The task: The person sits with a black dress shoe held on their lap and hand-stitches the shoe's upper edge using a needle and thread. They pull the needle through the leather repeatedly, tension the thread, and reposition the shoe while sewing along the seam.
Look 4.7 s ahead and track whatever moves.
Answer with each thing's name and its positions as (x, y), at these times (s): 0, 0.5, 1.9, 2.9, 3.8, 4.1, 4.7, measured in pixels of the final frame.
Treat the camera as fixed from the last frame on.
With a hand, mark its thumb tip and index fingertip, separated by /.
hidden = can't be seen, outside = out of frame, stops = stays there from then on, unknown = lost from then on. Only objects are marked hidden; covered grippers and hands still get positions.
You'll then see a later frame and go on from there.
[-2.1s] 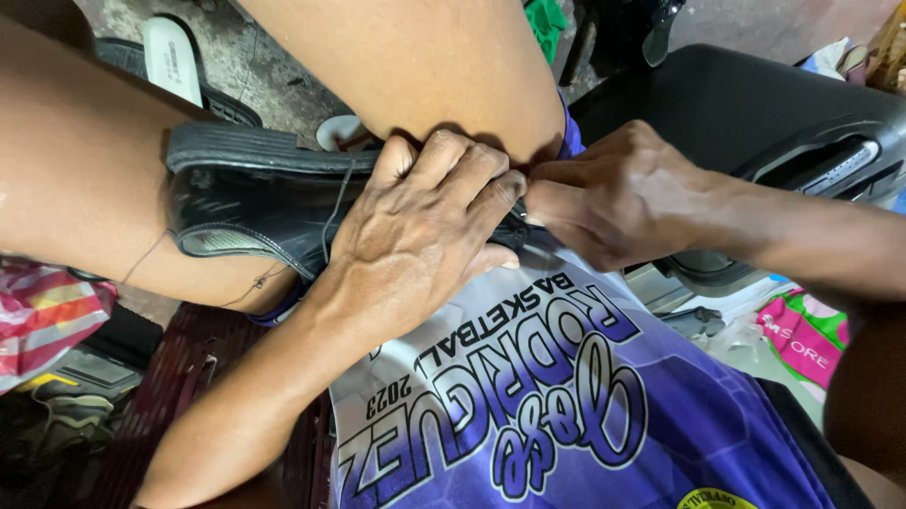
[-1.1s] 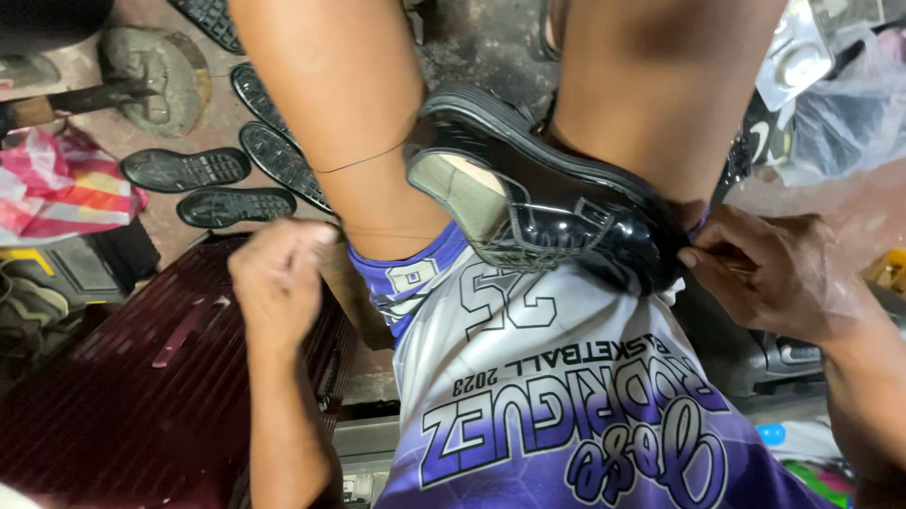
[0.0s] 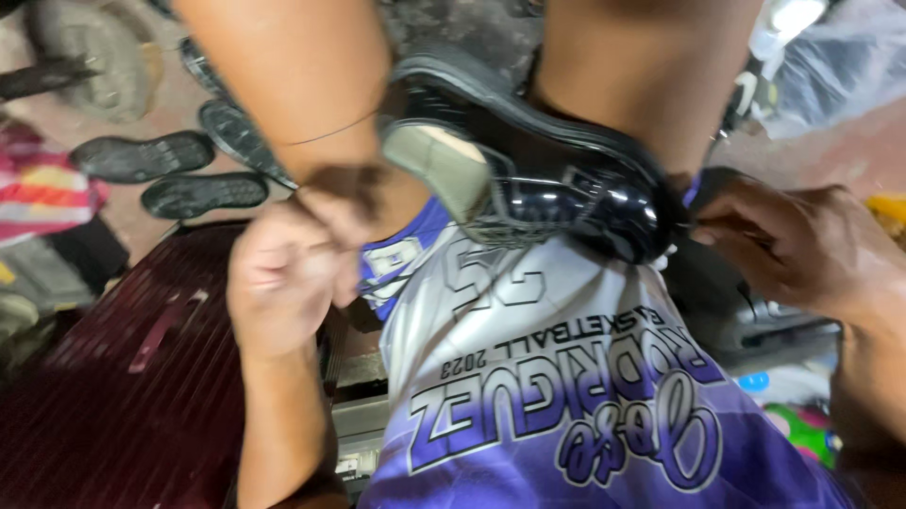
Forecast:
black dress shoe: (531, 167) (510, 168) (486, 186) (480, 181) (467, 186) (517, 176) (564, 167)
stitching awl: (725, 229) (728, 253) (657, 240) (655, 226) hidden hidden hidden
black sewing thread: (326, 136) (323, 143) (299, 159) (296, 156) (326, 149) (426, 133) (415, 152)
left hand: (324, 256)/(331, 246) (455, 195)/(445, 194) (524, 220)/(544, 179) (525, 205)/(552, 180) (422, 227)/(437, 208) (405, 184)/(388, 175) (711, 221)/(719, 207)
right hand: (699, 234)/(704, 215) (699, 253)/(702, 234) (665, 252)/(673, 231) (674, 240)/(678, 220) (719, 219)/(821, 212) (715, 240)/(821, 225) (691, 268)/(739, 222)

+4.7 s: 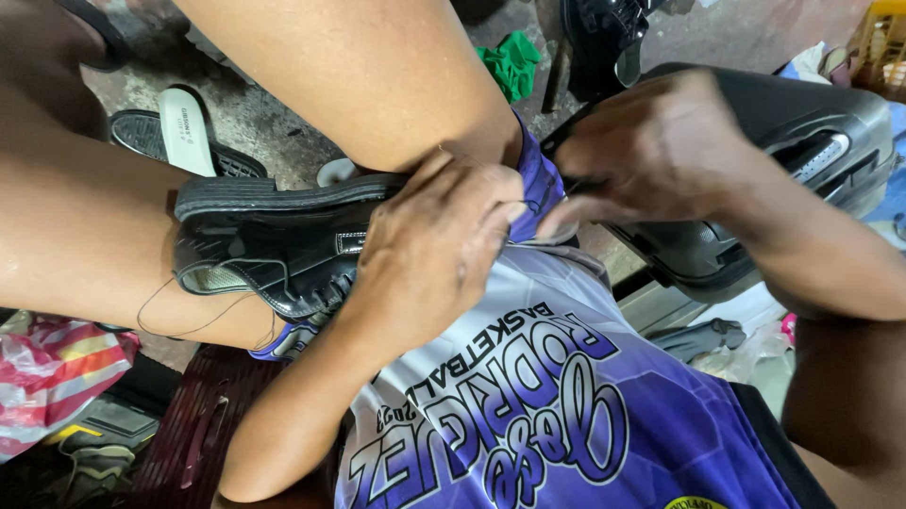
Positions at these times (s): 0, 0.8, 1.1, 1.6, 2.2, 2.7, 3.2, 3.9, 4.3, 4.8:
black dress shoe: (326, 238) (301, 240) (314, 240) (315, 243) (280, 249) (351, 215) (356, 219) (353, 220) (337, 217) (332, 227)
stitching awl: hidden (620, 163) (540, 206) (554, 209) (572, 213) (581, 154) (564, 134) (560, 142) (520, 192) (530, 204)
black sewing thread: (149, 311) (141, 319) (135, 320) (138, 323) (124, 330) (148, 303) (153, 301) (168, 290) (158, 289) (204, 311)
left hand: (514, 209)/(511, 195) (490, 222)/(511, 104) (526, 280)/(499, 99) (530, 278)/(489, 91) (478, 292)/(453, 179) (326, 304)/(278, 284) (294, 299)/(283, 302) (299, 307)/(290, 306) (179, 332)/(219, 326) (80, 348)/(94, 401)
right hand: (553, 243)/(585, 173) (582, 198)/(591, 202) (508, 218)/(504, 210) (713, 51)/(699, 46) (571, 230)/(561, 187) (581, 151)/(571, 141) (579, 132)/(576, 120) (567, 142)/(551, 126) (486, 250)/(482, 174) (483, 254)/(486, 197)

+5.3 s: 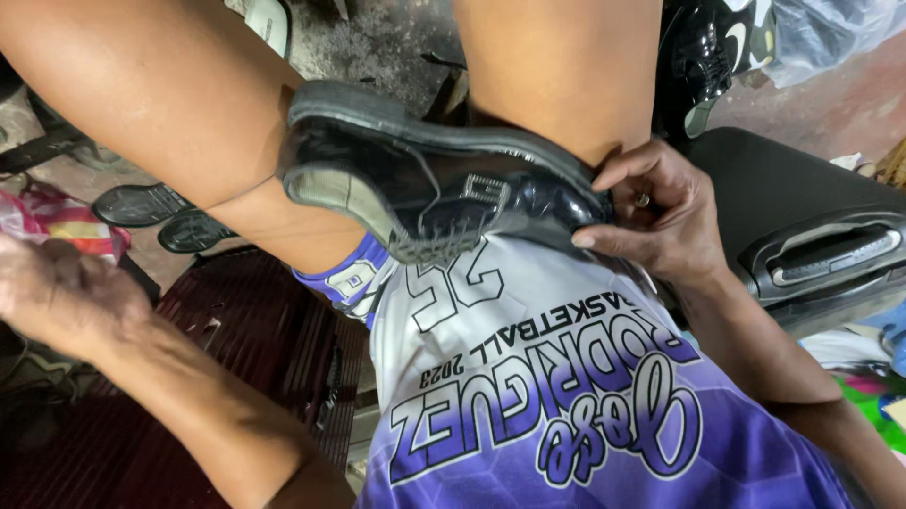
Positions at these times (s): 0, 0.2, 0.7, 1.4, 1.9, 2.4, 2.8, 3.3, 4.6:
black dress shoe: (442, 177) (449, 170) (455, 171) (441, 185) (442, 186) (451, 176) (436, 168) (507, 179) (425, 169)
stitching awl: (641, 199) (649, 196) (655, 204) (694, 200) (729, 196) (610, 188) (574, 111) (783, 69) (608, 225)
black sewing thread: (234, 198) (240, 203) (247, 196) (244, 195) (248, 189) (245, 190) (229, 197) hidden (257, 186)
left hand: outside/(31, 260) (100, 200)/(104, 221) (392, 230)/(387, 221) (393, 208)/(391, 220) (385, 237)/(407, 206) (411, 234)/(422, 225) (379, 228)/(379, 227) (483, 225)/(450, 160) (568, 268)/(585, 176)
right hand: (580, 238)/(606, 186) (589, 237)/(613, 184) (589, 241)/(615, 189) (648, 281)/(647, 154) (681, 206)/(677, 218) (584, 190)/(613, 211) (564, 133)/(615, 164) (793, 101)/(733, 106) (661, 260)/(628, 216)

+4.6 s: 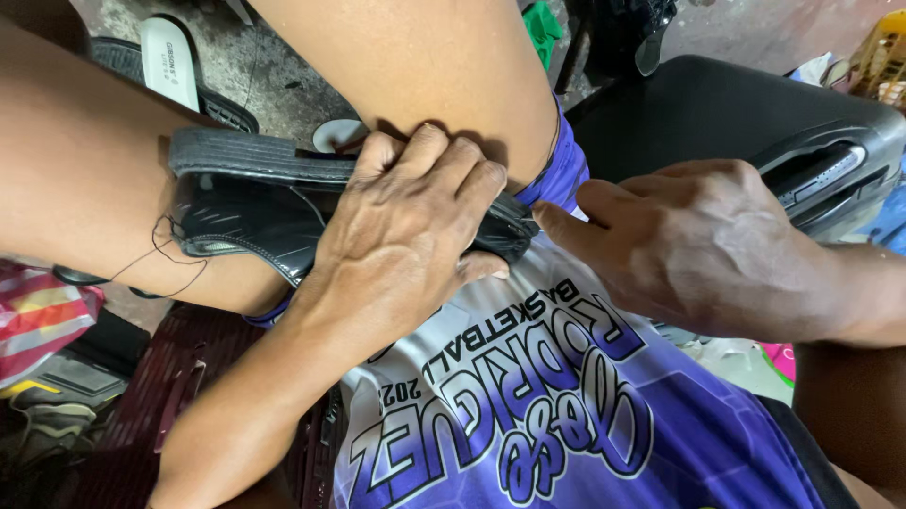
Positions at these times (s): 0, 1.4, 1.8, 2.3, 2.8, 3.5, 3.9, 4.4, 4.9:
black dress shoe: (311, 205) (305, 197) (297, 191) (399, 163) (422, 148) (420, 141) (404, 158) (366, 185) (365, 202)
stitching awl: (532, 216) (523, 219) (516, 213) (602, 138) (620, 118) (623, 120) (643, 150) (636, 172) (555, 217)
black sewing thread: (153, 257) (153, 257) (153, 257) (145, 251) (181, 251) (162, 249) (136, 265) (167, 258) (169, 265)
left hand: (498, 273)/(491, 174) (491, 269)/(490, 180) (497, 271)/(490, 170) (287, 283)/(213, 265) (203, 325)/(134, 301) (301, 302)/(266, 282) (199, 369)/(228, 369) (334, 252)/(335, 236) (394, 262)/(398, 229)
right hand: (595, 244)/(550, 204) (575, 218)/(560, 212) (555, 214)/(548, 195) (580, 171)/(590, 158) (591, 154)/(587, 142) (600, 155)/(600, 142) (618, 174)/(625, 149) (599, 196)/(597, 179) (570, 223)/(564, 207)

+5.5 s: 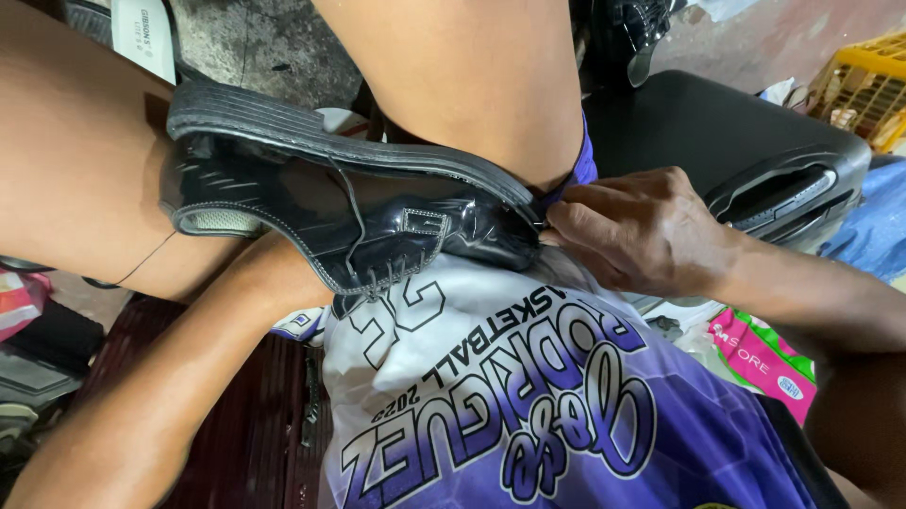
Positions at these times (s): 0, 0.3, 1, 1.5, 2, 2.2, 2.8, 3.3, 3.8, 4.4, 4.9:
black dress shoe: (354, 191) (355, 188) (356, 191) (357, 199) (361, 203) (374, 203) (373, 198) (368, 192) (340, 183) (372, 188) (378, 176)
stitching awl: (546, 225) (542, 225) (539, 220) (552, 208) (663, 145) (679, 150) (661, 155) (654, 173) (617, 180) (627, 147) (592, 171)
black sewing thread: (147, 257) (154, 254) (151, 250) (159, 260) (183, 260) (284, 284) (207, 253) (223, 263) (204, 260) (287, 276) (171, 226)
left hand: (403, 252)/(407, 227) (420, 239)/(417, 232) (409, 246)/(411, 228) (403, 246)/(406, 214) (319, 267)/(343, 225) (262, 271)/(243, 253) (548, 220)/(543, 193) (524, 193)/(524, 190) (475, 174)/(498, 90) (225, 253)/(213, 249) (223, 270)/(203, 333)
right hand: (550, 240)/(568, 224) (546, 239)/(563, 219) (556, 200)/(561, 192) (561, 233)/(640, 182) (612, 187)/(709, 146) (621, 199)/(717, 158) (601, 211)/(697, 168) (624, 226)/(611, 206) (573, 216)/(578, 215) (600, 174)/(593, 176) (555, 268)/(545, 160)

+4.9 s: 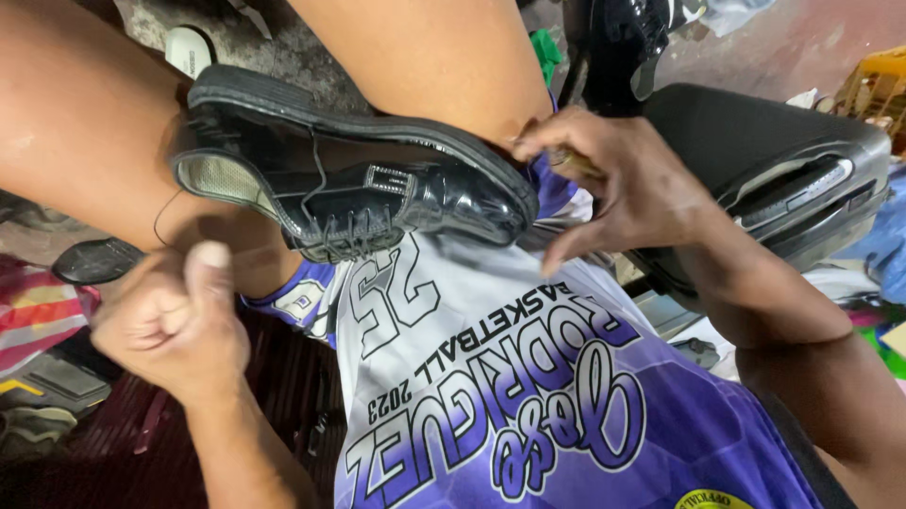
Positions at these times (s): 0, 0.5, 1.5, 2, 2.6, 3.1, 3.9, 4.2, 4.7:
black dress shoe: (354, 170) (369, 156) (379, 142) (373, 142) (371, 144) (361, 138) (367, 135) stops
stitching awl: (569, 160) (547, 164) (549, 162) (544, 159) (540, 167) (530, 171) (526, 163) (527, 165) (534, 163)
black sewing thread: (161, 219) (186, 205) (118, 202) (212, 220) (95, 204) (103, 203) (204, 237) (206, 235) (239, 241)
left hand: (206, 262)/(184, 324) outside (317, 253)/(277, 216) outside (275, 233)/(234, 222) (164, 250)/(156, 276) (49, 290)/(29, 292) (45, 289)/(26, 288) (54, 321)/(51, 320)
right hand: (538, 263)/(522, 152) (505, 238)/(504, 137) (512, 238)/(517, 139) (506, 235)/(507, 138) (504, 240)/(502, 140) (496, 243)/(494, 143) (498, 241)/(498, 140) (498, 240)/(500, 144) (499, 238)/(507, 136)

